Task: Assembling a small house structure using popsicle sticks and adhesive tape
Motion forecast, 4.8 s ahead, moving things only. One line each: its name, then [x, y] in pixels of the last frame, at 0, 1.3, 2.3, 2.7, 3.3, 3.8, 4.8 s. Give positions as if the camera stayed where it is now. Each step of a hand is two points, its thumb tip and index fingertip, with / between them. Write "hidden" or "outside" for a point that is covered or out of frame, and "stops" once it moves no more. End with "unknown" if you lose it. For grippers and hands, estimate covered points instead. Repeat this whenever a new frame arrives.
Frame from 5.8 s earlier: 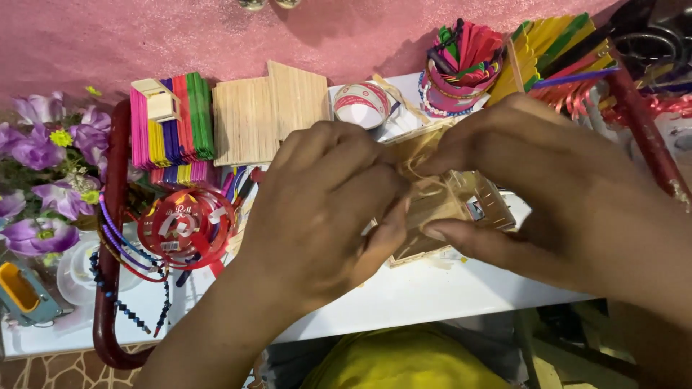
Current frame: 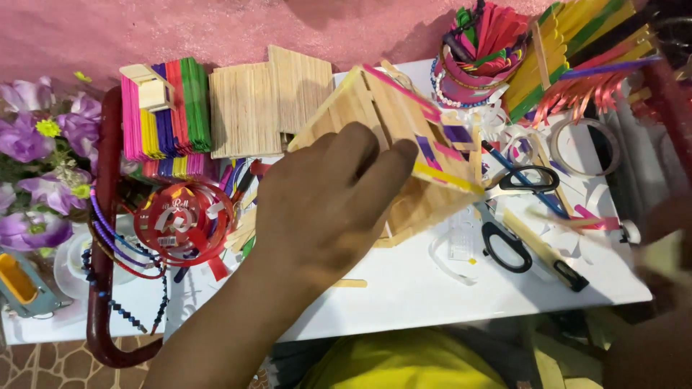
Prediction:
popsicle stick house: [389, 151] [379, 143] [379, 140] [380, 139] [380, 141] [382, 140] [382, 135]
left hand: [389, 163]/[401, 151] [429, 180]/[441, 144] [431, 183]/[434, 159] [434, 187]/[449, 144] [434, 187]/[444, 149] [435, 187]/[446, 148] [425, 180]/[433, 154]
right hand: [637, 285]/[623, 267] [440, 228]/[448, 233] [455, 226]/[459, 230] [454, 227]/[455, 226] [456, 228]/[457, 227] [445, 228]/[446, 224] [437, 227]/[433, 222]

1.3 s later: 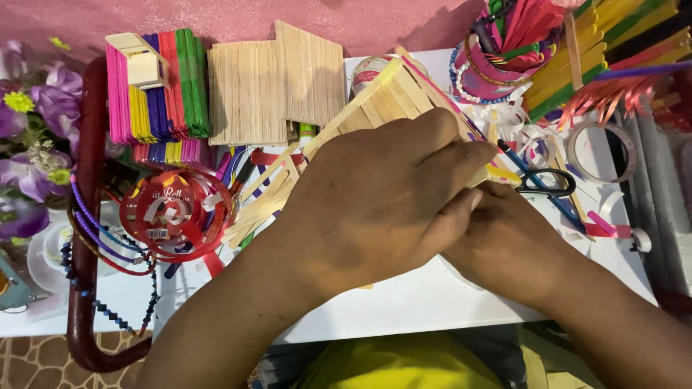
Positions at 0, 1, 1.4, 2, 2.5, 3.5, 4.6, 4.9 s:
left hand: [465, 187]/[485, 149] [467, 191]/[469, 163] [469, 195]/[486, 148] [469, 195]/[481, 154] [470, 195]/[484, 152] [461, 186]/[470, 158] [457, 178]/[473, 143] [459, 177]/[474, 145]
right hand: [454, 232]/[462, 238] [465, 229]/[469, 232] [465, 229]/[464, 228] [466, 231]/[468, 230] [455, 230]/[456, 226] [449, 230]/[445, 225] [416, 223]/[412, 205] [419, 225]/[414, 207]

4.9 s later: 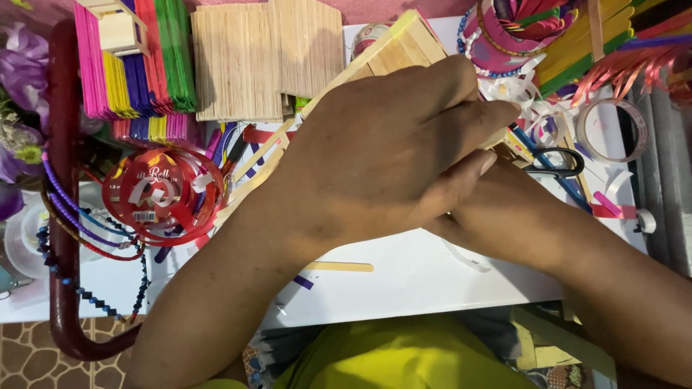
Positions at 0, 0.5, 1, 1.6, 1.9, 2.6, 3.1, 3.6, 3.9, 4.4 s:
popsicle stick house: [413, 104] [414, 106] [418, 105] [447, 121] [448, 121] [429, 104] [435, 104] [446, 96] [452, 96] [446, 91]
left hand: [478, 156]/[495, 121] [479, 160]/[504, 116] [474, 147]/[506, 90] [466, 101]/[481, 58] [468, 97]/[481, 54] [365, 214]/[370, 223] [387, 207]/[376, 225] [389, 217]/[368, 214] [385, 196]/[379, 184] [396, 183]/[403, 182]
right hand: [425, 208]/[419, 188] [426, 211]/[433, 203] [454, 217]/[438, 199] [435, 203]/[423, 209] [422, 207]/[420, 211] [408, 200]/[418, 210] [407, 209]/[407, 209] [419, 195]/[422, 193] [430, 199]/[433, 191] [469, 199]/[459, 185]

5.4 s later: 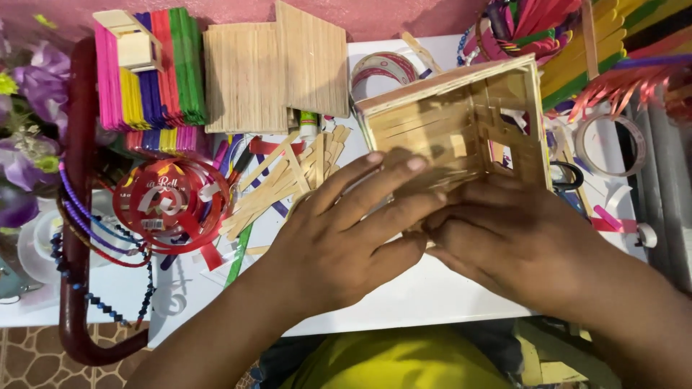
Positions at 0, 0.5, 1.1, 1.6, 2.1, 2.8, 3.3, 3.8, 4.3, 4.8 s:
popsicle stick house: [454, 146] [435, 164] [433, 175] [431, 175] [432, 176] [450, 173] [449, 174] [439, 171] [435, 169] [435, 166]
left hand: [431, 229]/[424, 227] [421, 274]/[418, 265] [414, 289]/[412, 277] [411, 283]/[400, 286] [409, 280]/[400, 286] [432, 304]/[423, 295] [433, 301]/[426, 292] [430, 290]/[422, 286] [429, 288]/[419, 288] [426, 281]/[415, 285]
right hand: [429, 241]/[442, 236] [427, 271]/[424, 241] [441, 289]/[419, 264] [434, 284]/[413, 261] [429, 287]/[404, 254] [423, 231]/[425, 234] [426, 237]/[418, 218] [432, 217]/[420, 208] [411, 216]/[412, 210] [420, 207]/[404, 207]

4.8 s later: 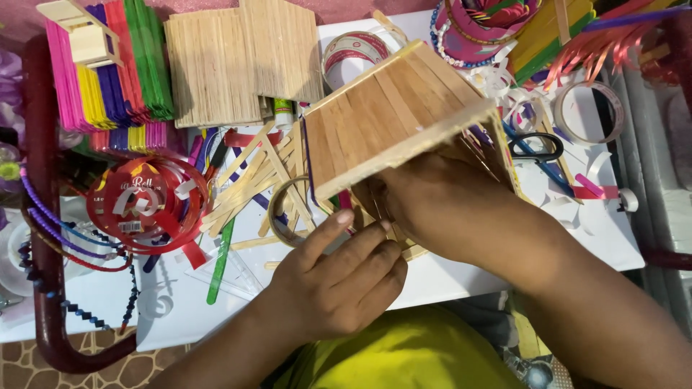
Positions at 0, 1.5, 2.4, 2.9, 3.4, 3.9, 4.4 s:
popsicle stick house: [409, 146] [398, 135] [407, 117] [412, 110] [442, 116] [452, 118] [448, 90]
left hand: [406, 262]/[396, 267] [400, 237]/[389, 241] [397, 215]/[381, 223] [413, 210]/[399, 223] [435, 214]/[420, 203] [457, 241]/[437, 205] [470, 228]/[426, 205]
right hand: [398, 190]/[382, 191] [418, 232]/[404, 220] [421, 227]/[416, 211] [524, 192]/[503, 164] [467, 205]/[456, 199] [499, 229]/[466, 209] [469, 217]/[445, 199]

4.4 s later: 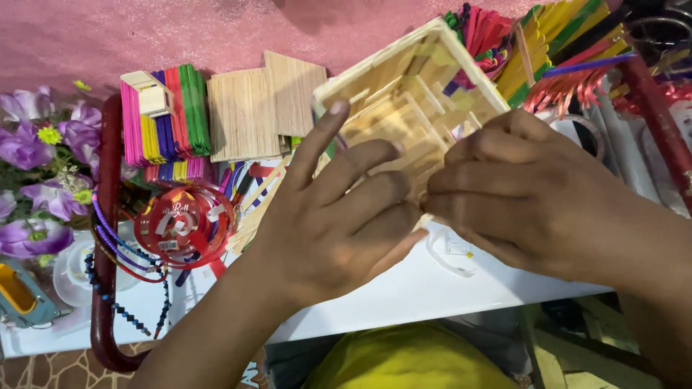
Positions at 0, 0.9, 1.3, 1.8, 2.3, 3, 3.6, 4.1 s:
popsicle stick house: [416, 124] [400, 183] [391, 179] [384, 175] [396, 180] [409, 157] [397, 158] [411, 149]
left hand: [437, 226]/[405, 210] [402, 249]/[394, 261] [411, 259]/[386, 263] [409, 260]/[392, 267] [425, 262]/[403, 261] [412, 316]/[406, 264] [329, 257]/[236, 137] outside
right hand: [440, 220]/[422, 207] [422, 262]/[410, 254] [420, 260]/[406, 246] [421, 254]/[408, 235] [441, 250]/[430, 242] [416, 268]/[433, 277] [400, 235]/[405, 244] [417, 238]/[398, 227]

